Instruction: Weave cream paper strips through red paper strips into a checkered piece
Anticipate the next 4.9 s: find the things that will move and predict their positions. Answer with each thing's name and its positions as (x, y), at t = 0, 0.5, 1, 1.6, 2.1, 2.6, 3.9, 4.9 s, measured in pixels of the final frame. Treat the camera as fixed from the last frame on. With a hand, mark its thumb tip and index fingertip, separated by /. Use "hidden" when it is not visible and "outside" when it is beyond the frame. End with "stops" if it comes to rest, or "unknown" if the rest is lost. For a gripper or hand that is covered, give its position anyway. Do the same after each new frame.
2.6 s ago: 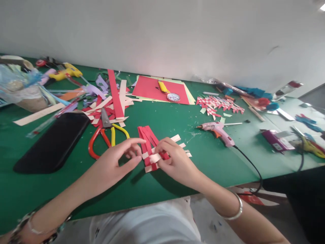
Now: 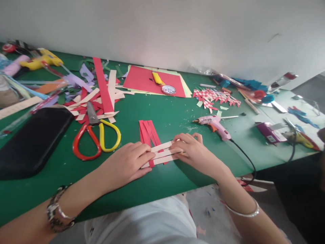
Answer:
left hand: (151, 165)/(153, 158) (152, 163)/(157, 154) (160, 140)/(158, 138) (143, 146)/(139, 155) (146, 147)/(140, 156) (146, 145)/(141, 154) (149, 147)/(143, 156) (151, 149)/(148, 157)
right hand: (177, 152)/(173, 153) (171, 144)/(171, 149) (158, 144)/(150, 142) (169, 152)/(164, 150) (169, 156)/(163, 153) (166, 158)/(162, 153) (166, 160)/(161, 154) (169, 158)/(166, 150)

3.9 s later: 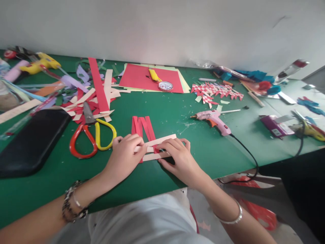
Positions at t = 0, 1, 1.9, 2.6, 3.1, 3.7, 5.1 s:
left hand: (144, 145)/(138, 154) (146, 146)/(144, 154) (147, 146)/(144, 155) (150, 152)/(149, 144) (149, 154)/(147, 144) (148, 154)/(146, 142) (144, 156)/(156, 151)
right hand: (161, 157)/(156, 152) (164, 155)/(161, 148) (164, 150)/(160, 148) (168, 148)/(158, 144) (177, 147)/(167, 142) (180, 144)/(172, 139) (163, 142)/(161, 125)

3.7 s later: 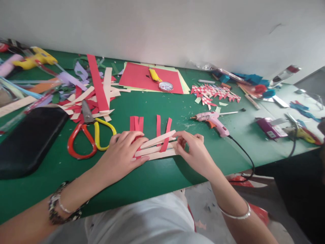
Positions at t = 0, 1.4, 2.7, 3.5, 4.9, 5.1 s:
left hand: (148, 155)/(147, 143) (145, 157)/(156, 152) (144, 158)/(156, 150) (141, 156)/(147, 147) (144, 144)/(147, 123) (141, 145)/(145, 128)
right hand: (180, 145)/(173, 140) (164, 143)/(162, 126) (165, 142)/(157, 126) (165, 142)/(162, 124) (164, 146)/(162, 127) (165, 147)/(161, 128)

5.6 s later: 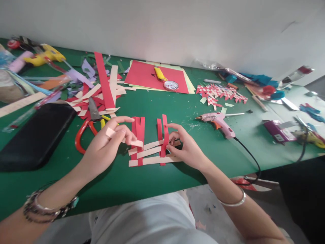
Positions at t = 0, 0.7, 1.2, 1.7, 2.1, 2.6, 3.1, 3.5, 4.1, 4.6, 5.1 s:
left hand: (125, 126)/(132, 127) (157, 136)/(152, 142) (157, 137)/(150, 143) (156, 138)/(152, 142) (156, 138)/(152, 142) (156, 138)/(154, 141) (156, 137)/(153, 142) (155, 137)/(154, 141) (154, 136)/(152, 140) (155, 142)/(152, 124) (141, 160)/(139, 145)
right hand: (169, 147)/(165, 129) (169, 140)/(164, 127) (173, 137)/(164, 139) (163, 128)/(157, 130) (159, 134)/(152, 115) (162, 136)/(160, 137) (166, 141)/(167, 142) (168, 142)/(166, 145) (161, 133)/(160, 127) (164, 166)/(163, 147) (163, 164)/(163, 132)

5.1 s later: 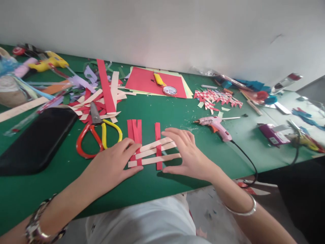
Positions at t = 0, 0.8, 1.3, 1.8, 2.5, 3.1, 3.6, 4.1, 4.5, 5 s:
left hand: (141, 164)/(139, 148) (148, 161)/(147, 152) (143, 162)/(145, 150) (143, 160)/(145, 151) (143, 159)/(148, 157) (141, 158)/(149, 154) (143, 160)/(148, 153) (147, 170)/(152, 154) (149, 184)/(161, 159) (150, 186)/(160, 160)
right hand: (163, 167)/(163, 136) (168, 155)/(162, 149) (168, 165)/(163, 144) (158, 164)/(154, 144) (162, 163)/(159, 147) (158, 161)/(157, 149) (163, 162)/(160, 151) (156, 130)/(145, 121) (155, 125)/(150, 126) (152, 127)/(144, 122)

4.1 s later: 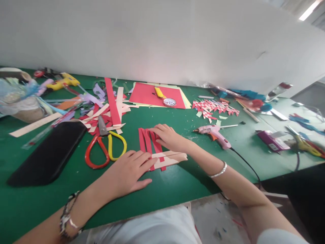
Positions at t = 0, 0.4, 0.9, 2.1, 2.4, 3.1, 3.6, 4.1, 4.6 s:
left hand: (151, 178)/(155, 163) (153, 194)/(164, 168) (154, 196)/(163, 168) (140, 170)/(143, 153) (138, 170)/(144, 155) (141, 171)/(147, 164) (145, 176)/(151, 174) (142, 177)/(152, 175) (153, 169)/(154, 155)
right hand: (158, 139)/(148, 131) (158, 135)/(153, 136) (154, 137)/(147, 132) (159, 149)/(153, 134) (165, 169)/(157, 155) (160, 171)/(155, 160) (160, 168)/(156, 161) (162, 171)/(156, 159) (163, 166)/(159, 155)

